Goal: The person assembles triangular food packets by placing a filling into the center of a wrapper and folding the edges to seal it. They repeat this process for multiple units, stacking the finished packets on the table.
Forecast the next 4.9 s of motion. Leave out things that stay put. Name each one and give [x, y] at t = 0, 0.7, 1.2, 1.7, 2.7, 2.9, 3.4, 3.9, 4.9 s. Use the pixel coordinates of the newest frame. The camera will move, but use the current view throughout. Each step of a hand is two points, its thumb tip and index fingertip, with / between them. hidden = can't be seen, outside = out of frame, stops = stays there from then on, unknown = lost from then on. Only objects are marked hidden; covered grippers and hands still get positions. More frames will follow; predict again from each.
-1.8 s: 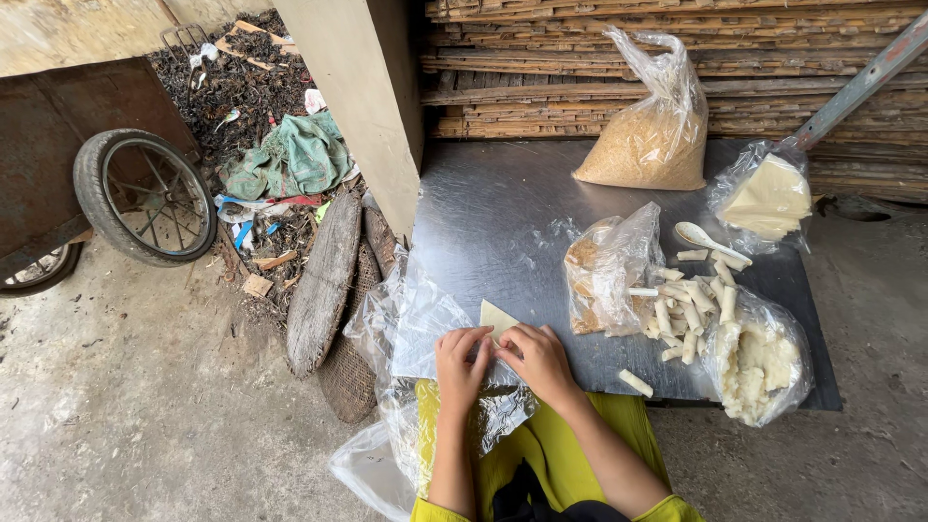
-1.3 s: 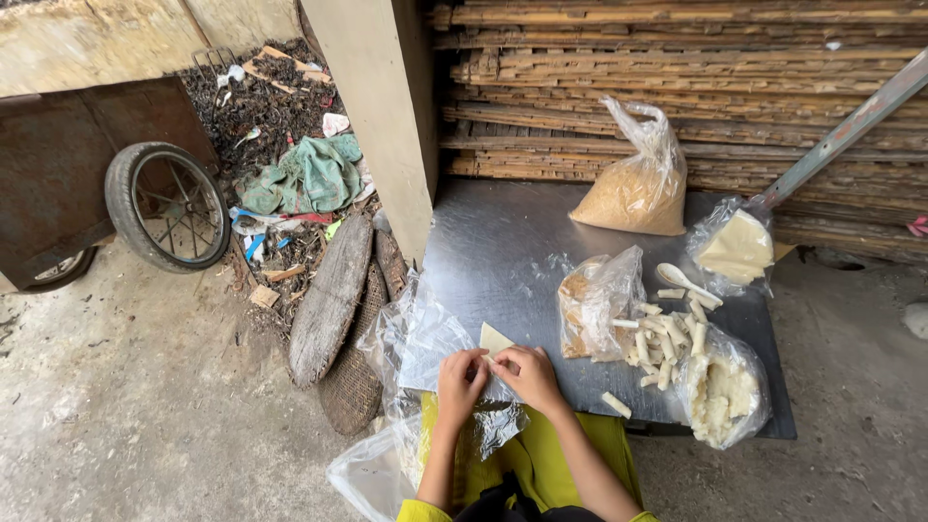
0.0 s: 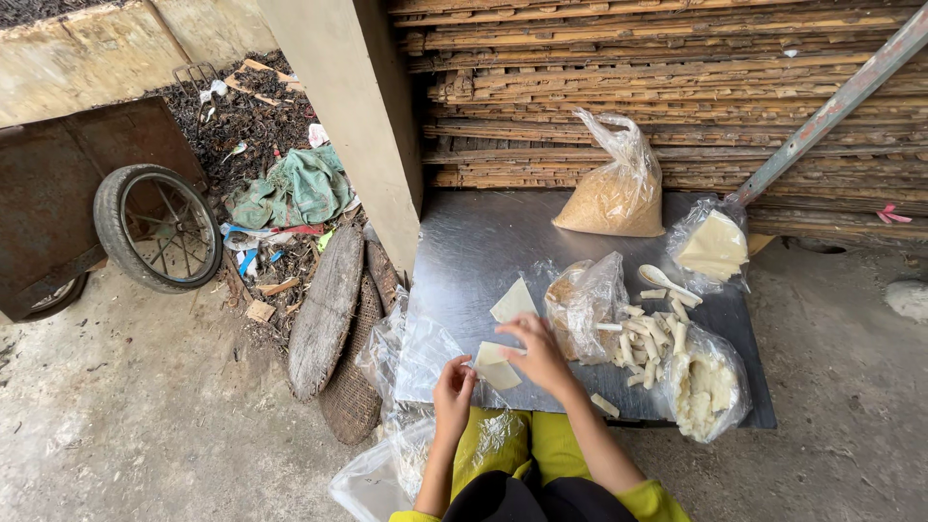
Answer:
triangular pastry wrapper: [493, 358] [509, 361] [544, 403] [574, 421] [507, 327] [515, 325] stops
triangular pastry wrapper: [499, 376] [498, 364] [511, 368] [497, 359] [477, 407] [492, 404] [527, 317] [521, 340] [522, 343]
left hand: [472, 372]/[470, 359] [491, 370]/[480, 350] [492, 375]/[484, 357] [482, 363]/[479, 362] [463, 399]/[469, 397] [472, 398]/[476, 395] [466, 411]/[473, 397] [474, 416]/[482, 402] [672, 410]/[675, 391]
right hand: [501, 355]/[500, 331] [527, 367]/[525, 362] [554, 405]/[549, 401] [579, 417]/[573, 413] [500, 361]/[504, 329] [490, 421]/[489, 395] [512, 327]/[516, 323] [510, 365]/[512, 357] [717, 435]/[698, 394]

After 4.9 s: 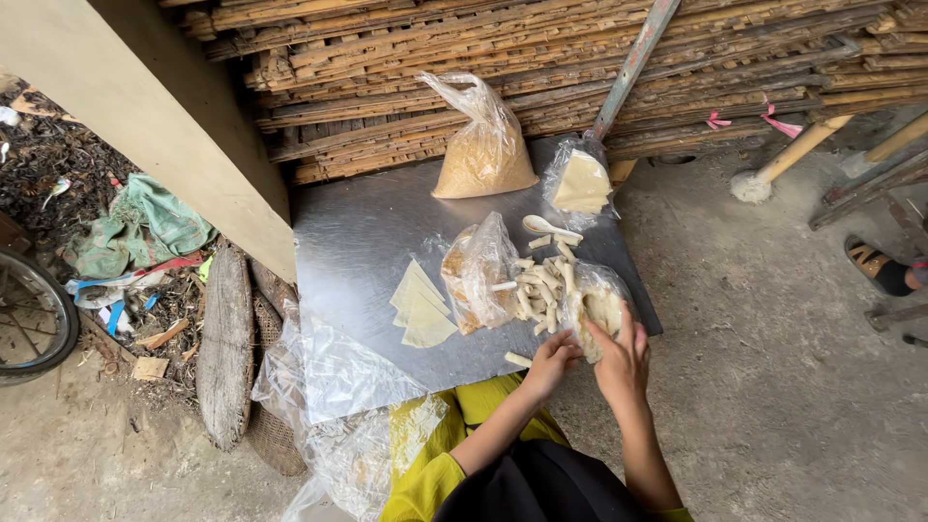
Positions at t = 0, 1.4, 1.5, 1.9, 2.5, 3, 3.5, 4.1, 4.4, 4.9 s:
left hand: [571, 345]/[573, 327] [570, 361]/[569, 337] [573, 359]/[572, 335] [550, 375]/[554, 347] [417, 339]/[393, 318] stops
right hand: [610, 356]/[588, 325] [607, 351]/[585, 324] [607, 353]/[585, 327] [615, 343]/[602, 326] [432, 330]/[410, 310] [436, 320]/[405, 301] [442, 308]/[402, 293] [447, 322]/[405, 300] [437, 297]/[408, 271] [432, 291]/[407, 265]

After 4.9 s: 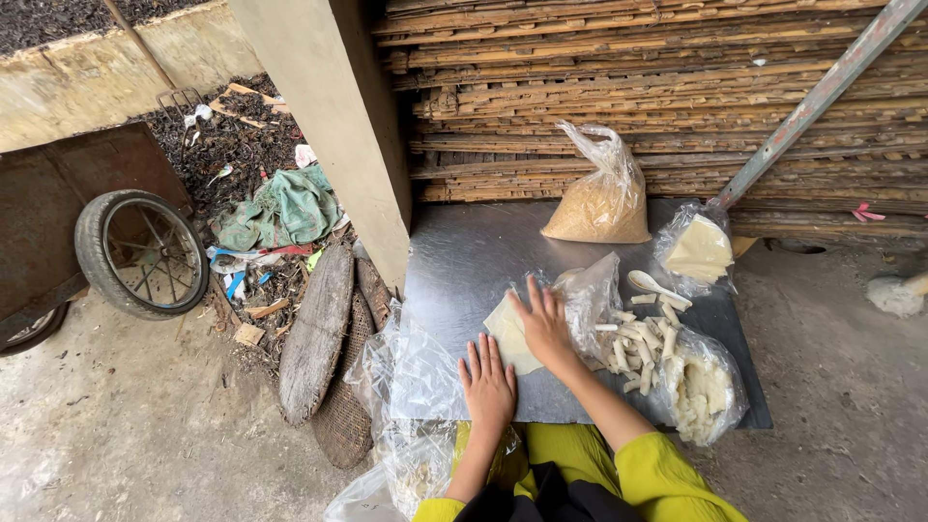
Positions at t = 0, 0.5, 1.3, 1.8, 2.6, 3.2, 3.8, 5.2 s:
open clear bag of brown filling: [587, 304] [587, 304] [587, 304] [589, 301] [617, 295] [597, 277] stops
white plastic spoon: [602, 328] [602, 328] [602, 328] hidden hidden hidden hidden [619, 290]
left hand: [510, 364]/[488, 337] [509, 364]/[488, 336] [511, 367]/[493, 340] [593, 345]/[554, 306] [602, 283]/[618, 258] [583, 253]/[588, 247] [590, 262]/[598, 239] [522, 355]/[521, 342]
right hand: [529, 320]/[511, 290] [535, 315]/[514, 287] [555, 318]/[535, 290] [589, 332]/[588, 328] [630, 322]/[624, 299] [627, 312]/[621, 293] [619, 310]/[617, 292] [640, 296]/[631, 290]

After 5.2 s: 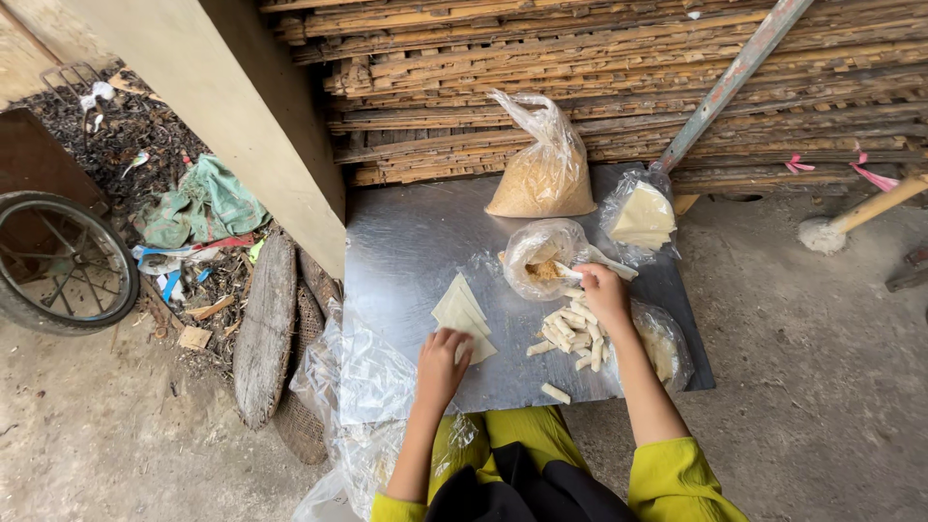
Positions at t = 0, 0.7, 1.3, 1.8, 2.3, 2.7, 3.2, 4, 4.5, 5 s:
triangular pastry wrapper: [476, 344] [468, 355] [462, 369] [463, 369] [463, 370] [464, 374] [463, 370] [452, 364] [454, 364] [455, 356]
white plastic spoon: [566, 271] [492, 353] [475, 375] [478, 372] [481, 372] [498, 359] [509, 362] stops
left hand: [471, 350]/[469, 337] [460, 374]/[457, 371] [453, 393]/[453, 385] [454, 394]/[454, 385] [455, 397]/[456, 389] [458, 400]/[463, 384] [457, 399]/[461, 384] [452, 378]/[450, 372] [456, 378]/[457, 372] [455, 372]/[456, 366]
right hand: [587, 275]/[578, 269] [522, 357]/[512, 350] [509, 380]/[498, 369] [511, 379]/[502, 367] [513, 379]/[507, 368] [524, 365]/[529, 356] [486, 387]/[493, 376] [461, 372]/[464, 368] [466, 374]/[466, 368] [470, 372]/[465, 362]

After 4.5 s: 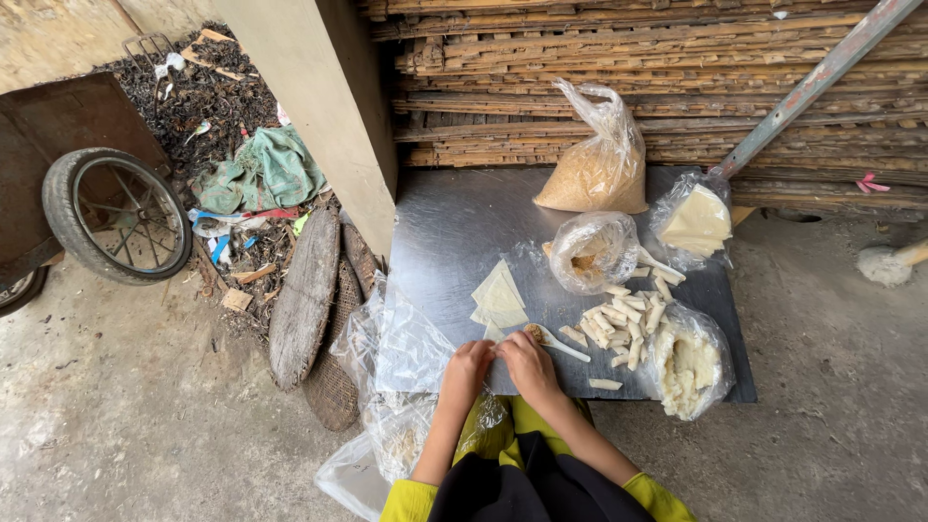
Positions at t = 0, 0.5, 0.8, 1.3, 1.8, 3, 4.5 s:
triangular pastry wrapper: [499, 307] [499, 307] [499, 307] [499, 307] [499, 307] [499, 307] [490, 349]
triangular pastry wrapper: [493, 339] [493, 332] [493, 333] [494, 337] [496, 336] [555, 315] hidden
white plastic spoon: [552, 341] [552, 341] [552, 341] [552, 341] [552, 341] [552, 341] [505, 352]
left hand: [492, 354]/[493, 349] [491, 349]/[493, 343] [492, 350]/[494, 340] [494, 344]/[493, 334] [489, 350]/[492, 338] [486, 335]/[480, 311] [479, 373]/[476, 366]
right hand: [502, 352]/[501, 347] [505, 351]/[501, 341] [506, 351]/[502, 336] [507, 344]/[499, 332] [503, 348]/[500, 336] [558, 323]/[560, 314] [529, 358]/[524, 346]

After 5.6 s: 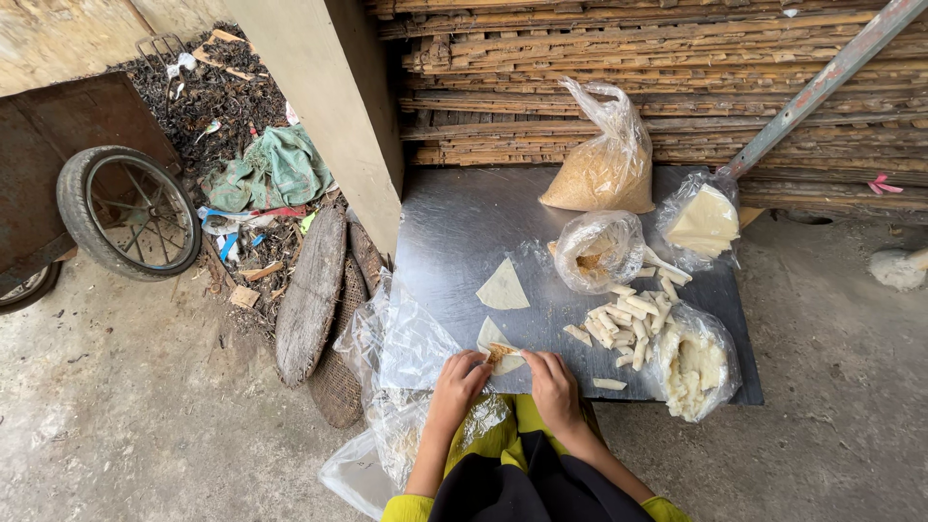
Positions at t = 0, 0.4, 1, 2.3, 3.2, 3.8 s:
white plastic spoon: [509, 352] [525, 341] [549, 339] stops
left hand: [487, 374]/[487, 365] [488, 374]/[488, 355] [487, 377]/[489, 364] [487, 359]/[489, 347] [479, 349]/[485, 340] [482, 345]/[486, 332]
right hand: [534, 364]/[527, 348] [544, 355]/[544, 347] [517, 368]/[524, 358] [497, 350]/[496, 341] [497, 347]/[492, 335] [499, 343]/[494, 332]

